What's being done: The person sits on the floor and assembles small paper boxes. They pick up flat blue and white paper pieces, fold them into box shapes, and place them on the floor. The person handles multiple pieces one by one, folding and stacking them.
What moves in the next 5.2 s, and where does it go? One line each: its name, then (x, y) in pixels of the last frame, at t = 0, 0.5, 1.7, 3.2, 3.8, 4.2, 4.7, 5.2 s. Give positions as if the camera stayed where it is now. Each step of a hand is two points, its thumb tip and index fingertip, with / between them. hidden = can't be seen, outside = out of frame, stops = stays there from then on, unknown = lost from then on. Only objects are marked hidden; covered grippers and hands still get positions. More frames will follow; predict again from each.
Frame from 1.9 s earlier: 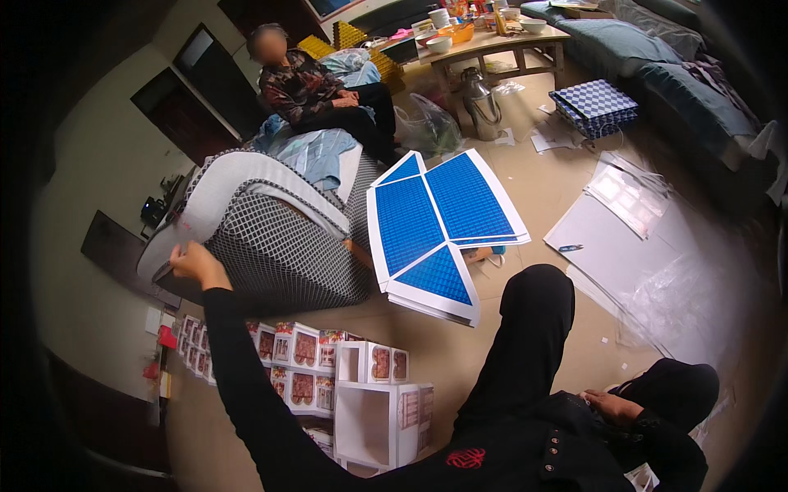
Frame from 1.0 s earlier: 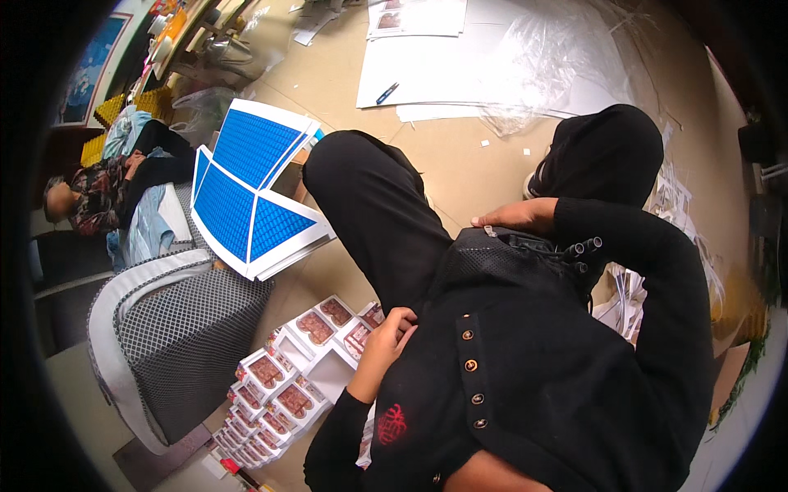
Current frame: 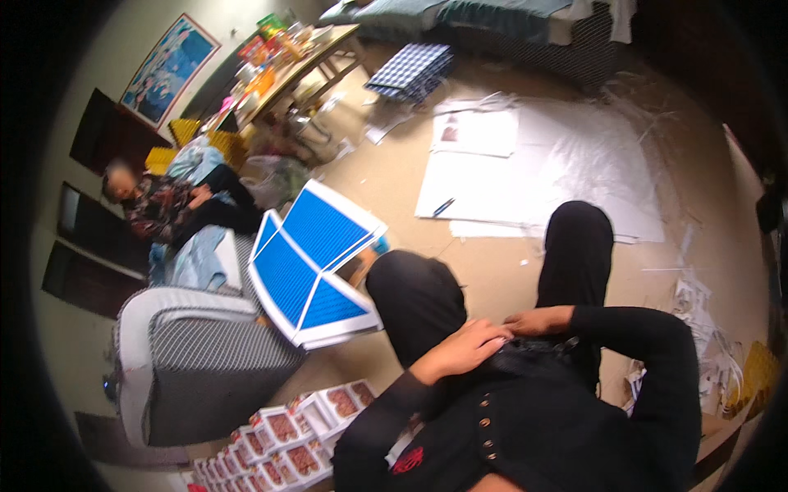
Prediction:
left hand: (500, 342)/(508, 338) (509, 336)/(501, 338) (446, 465)/(447, 464) (510, 353)/(510, 349) (356, 354)/(352, 346) (362, 341)/(356, 342) (359, 319)/(357, 318) (335, 344)/(332, 344)
right hand: (506, 332)/(502, 333) (501, 337)/(496, 345) (494, 316)/(494, 319) (609, 364)/(609, 369) (567, 201)/(560, 209) (533, 191)/(524, 205) (488, 205)/(479, 218) (473, 210)/(465, 222)

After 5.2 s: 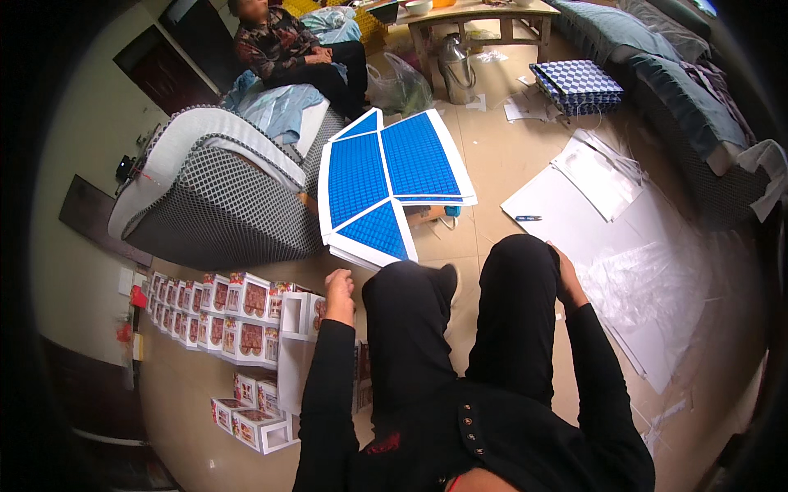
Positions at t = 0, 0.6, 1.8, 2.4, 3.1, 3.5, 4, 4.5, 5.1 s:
stack of large blue roof-pattern sheets: (384, 178) (378, 180) (377, 183) (391, 111) (568, 107) (607, 192) (586, 252) (589, 240) (589, 240)
left hand: (343, 272)/(340, 270) (314, 214)/(307, 212) (322, 216)/(326, 216) (320, 173)/(318, 162) (513, 185)/(503, 163) (547, 231)/(548, 216) (454, 190)/(455, 183) (334, 195)/(324, 197) (333, 199)/(335, 202)
right hand: (544, 243)/(530, 247) (489, 195)/(493, 191) (451, 167)/(460, 168) (482, 123)/(488, 113) (665, 164)/(668, 151) (674, 236)/(681, 224) (627, 273)/(627, 269) (505, 191)/(503, 187) (433, 194)/(429, 194)

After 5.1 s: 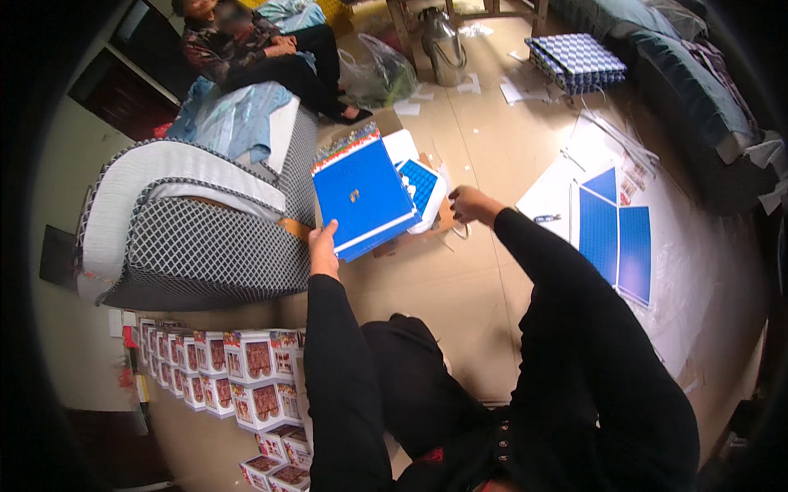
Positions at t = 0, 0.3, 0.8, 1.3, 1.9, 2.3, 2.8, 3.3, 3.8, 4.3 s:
stack of blue sheets with floral border: (362, 193) (363, 195) (359, 198) (359, 201) (360, 211) (378, 211) (424, 190) (440, 149) (430, 144) (402, 82)
white car-shaped paper cutout: (408, 187) (408, 187) (408, 187) (408, 187) (408, 187) (439, 186) (491, 138) hidden hidden hidden
small three-panel blue roof sheets: (419, 184) (419, 184) (419, 184) (423, 180) (423, 187) (448, 165) (483, 119) (453, 77) (424, 70) hidden
scorched box with wooden base: (412, 221) (412, 221) (412, 221) (412, 221) (422, 213) (420, 192) (412, 179) (393, 165) (382, 190) (382, 190)
left hand: (333, 222)/(334, 223) (327, 216)/(332, 218) (327, 212)/(330, 211) (329, 207)/(335, 210) (336, 220)/(340, 219) (353, 224)/(356, 227) (410, 217)/(406, 229) (439, 185)/(434, 202) (418, 179)/(400, 182) (339, 123)/(326, 138)
right hand: (453, 204)/(446, 203) (453, 192)/(445, 192) (438, 167)/(430, 175) (414, 177)/(421, 178) (418, 187)/(430, 191) (449, 170)/(458, 175) (486, 132)/(490, 140) (474, 78)/(472, 74) (446, 103)/(447, 98) (429, 38)/(425, 48)

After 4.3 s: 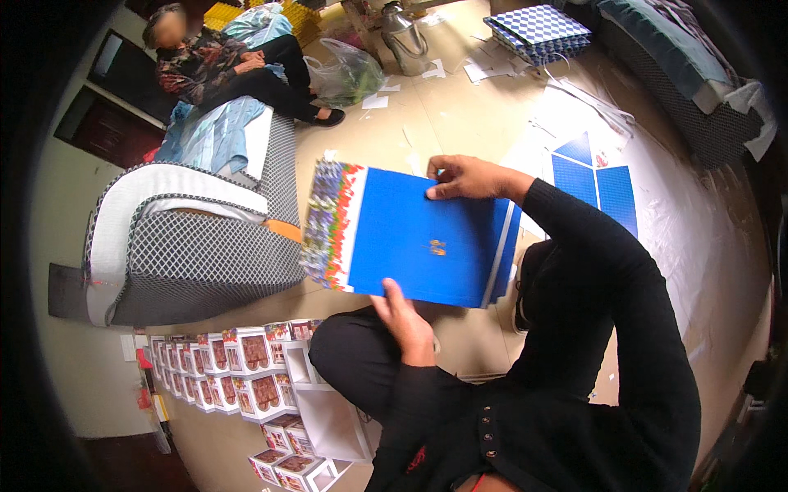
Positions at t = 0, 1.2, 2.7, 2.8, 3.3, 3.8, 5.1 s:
stack of blue sheets with floral border: (416, 236) (297, 230) (369, 255) (368, 257) (610, 116) (638, 245) (616, 235)
small three-panel blue roof sheets: hidden (486, 331) (486, 331) (486, 331) (486, 331) (486, 331) (462, 264)
left hand: (386, 280)/(374, 269) (275, 285)/(283, 238) (222, 336)/(244, 336) (223, 332)/(243, 330) (310, 283)/(317, 265) (342, 282)/(347, 274) (465, 289)/(467, 282)
right hand: (431, 196)/(429, 183) (479, 246)/(444, 184) (492, 242)/(463, 205) (489, 249)/(463, 206) (652, 192)/(633, 179) (644, 269)/(640, 265) (501, 208)/(496, 191)

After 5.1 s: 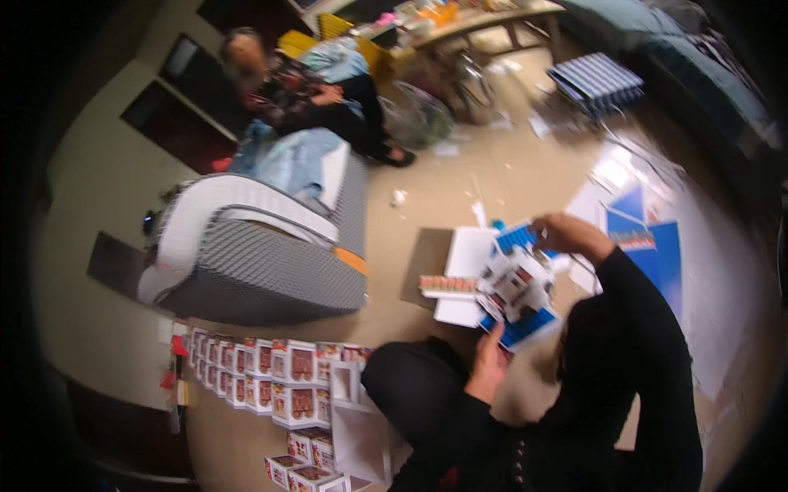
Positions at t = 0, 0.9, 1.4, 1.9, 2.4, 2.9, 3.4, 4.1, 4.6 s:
white car-shaped paper cutout: (515, 283) (510, 286) (507, 262) (553, 186) (637, 258) (634, 265) (631, 275) stops
orange patterned paper strips: (462, 288) (462, 288) (462, 288) (462, 288) (462, 288) (462, 288) (473, 295) (465, 298) (565, 148)
small three-panel blue roof sheets: (492, 283) (498, 289) (501, 305) (512, 283) (529, 280) (506, 281) (497, 281) (495, 283) (513, 281)
right hand: (533, 247)/(530, 234) (531, 275)/(536, 251) (523, 242)/(524, 238) (582, 177)/(579, 174) (649, 279)/(649, 274) (610, 250)/(606, 245) (524, 305)/(524, 275) (518, 308)/(518, 290) (606, 220)/(605, 201)

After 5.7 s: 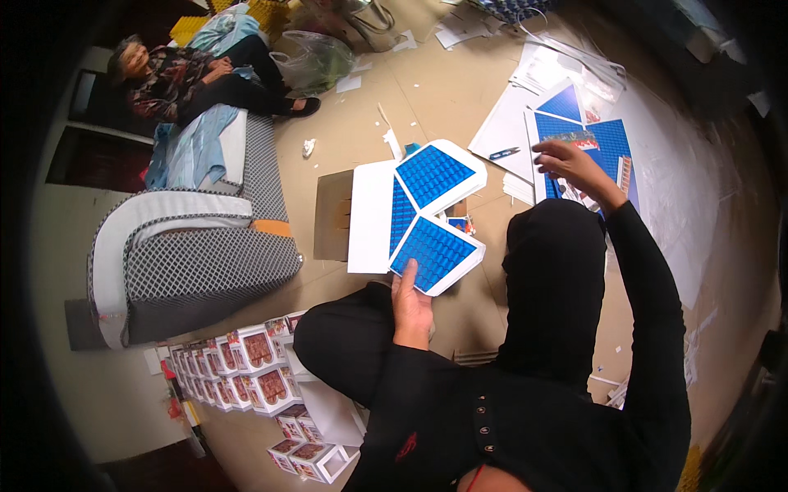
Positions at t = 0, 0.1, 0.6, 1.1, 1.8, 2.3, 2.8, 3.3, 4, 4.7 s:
small three-panel blue roof sheets: (414, 215) (413, 215) (305, 202) (319, 213) (334, 220) (320, 219) (341, 218) (299, 220) (398, 211) (408, 206)
bunch of yellow checkered and printed cutouts: (459, 225) (459, 225) (459, 225) (421, 219) (423, 211) (426, 179) (581, 137) (597, 194) (588, 191) (571, 186)
left hand: (413, 262)/(408, 250) (410, 260)/(405, 248) (311, 262)/(313, 247) (326, 260)/(325, 249) (339, 258)/(340, 247) (326, 265)/(328, 252) (343, 260)/(349, 247) (316, 263)/(319, 251) (424, 251)/(438, 249) (396, 275)/(376, 260)
right hand: (542, 158)/(534, 153) (504, 154)/(504, 147) (471, 203)/(482, 183) (454, 240)/(467, 235) (456, 225)/(461, 217) (467, 197)/(465, 188) (589, 171)/(588, 168) (589, 201)/(587, 204) (445, 214)/(442, 187) (461, 226)/(449, 194)

